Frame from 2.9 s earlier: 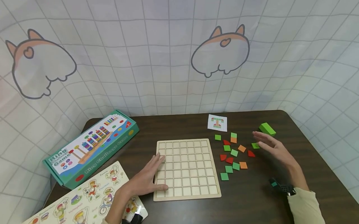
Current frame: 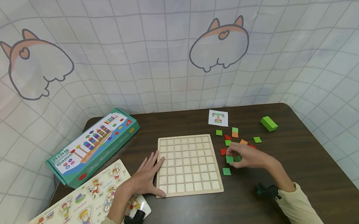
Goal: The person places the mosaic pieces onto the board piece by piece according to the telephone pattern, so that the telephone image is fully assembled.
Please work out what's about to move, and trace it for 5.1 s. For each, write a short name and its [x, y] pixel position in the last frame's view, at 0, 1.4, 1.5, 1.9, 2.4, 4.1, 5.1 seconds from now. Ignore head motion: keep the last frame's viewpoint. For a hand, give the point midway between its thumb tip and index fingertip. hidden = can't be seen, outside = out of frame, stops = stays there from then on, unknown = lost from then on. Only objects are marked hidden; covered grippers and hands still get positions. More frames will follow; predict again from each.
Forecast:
green square tile: [229, 159] [179, 179] stops
green square tile: [227, 172] [227, 172] [227, 172] [227, 172] hidden [227, 173] [187, 178]
right hand: [227, 159] [178, 179] [178, 179] [178, 180] [203, 168] [223, 172] [186, 177]

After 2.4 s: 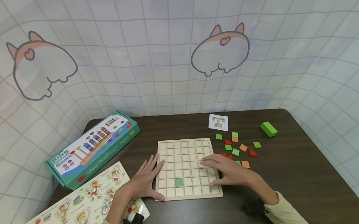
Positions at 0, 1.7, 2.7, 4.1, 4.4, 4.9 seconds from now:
green square tile: hidden [226, 177] [187, 181] stops
right hand: [203, 172] [222, 176] [185, 180] [199, 173] [226, 159] [237, 161]

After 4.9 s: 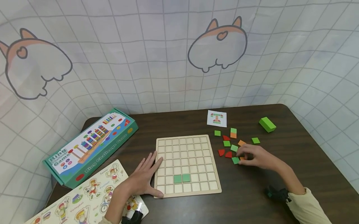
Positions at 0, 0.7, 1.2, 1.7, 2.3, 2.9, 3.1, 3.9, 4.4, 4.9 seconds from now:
green square tile: [236, 160] [236, 160] [236, 160] [229, 158] [196, 177] stops
right hand: [235, 158] [234, 161] [234, 161] [227, 160] [195, 177] [193, 178] [193, 178] [220, 149] [226, 150] [224, 154]

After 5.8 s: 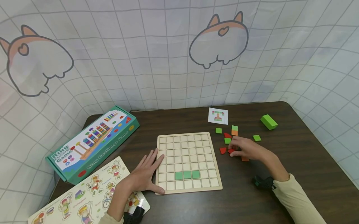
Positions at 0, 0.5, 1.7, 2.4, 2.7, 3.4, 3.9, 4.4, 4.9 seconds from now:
red quarter-circle tile: [231, 151] [200, 162] [194, 166] stops
red quarter-circle tile: [223, 150] [223, 150] [223, 150] [223, 150] [223, 150] [223, 149] [223, 147] [200, 149] [177, 166]
right hand: [227, 152] [200, 159] [192, 164] [216, 147] [218, 149] [219, 149] [220, 147] [197, 149] [177, 165]

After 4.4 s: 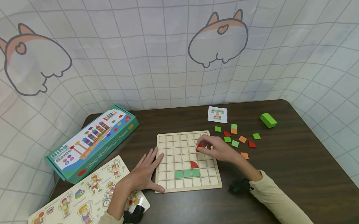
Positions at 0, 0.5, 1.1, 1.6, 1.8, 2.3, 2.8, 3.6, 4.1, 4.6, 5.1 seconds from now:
red quarter-circle tile: [199, 148] [177, 165] stops
orange square tile: [234, 131] [234, 131] [234, 131] [234, 131] [234, 131] [234, 131] [235, 133] [195, 155] [187, 165] stops
right hand: [196, 147] [176, 164] [177, 165] [185, 155] [202, 143] [234, 133] [234, 135] [196, 155] [186, 164] stops

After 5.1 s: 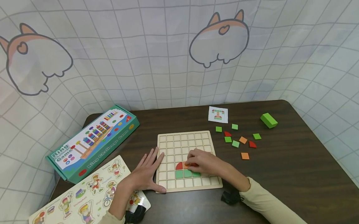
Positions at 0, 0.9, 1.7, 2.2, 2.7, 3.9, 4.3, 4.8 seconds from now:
orange square tile: [243, 140] hidden [243, 140] [242, 140] [203, 147] [185, 157] stops
right hand: [186, 165] [227, 142] [241, 142] [241, 141] [204, 148] [184, 157] stops

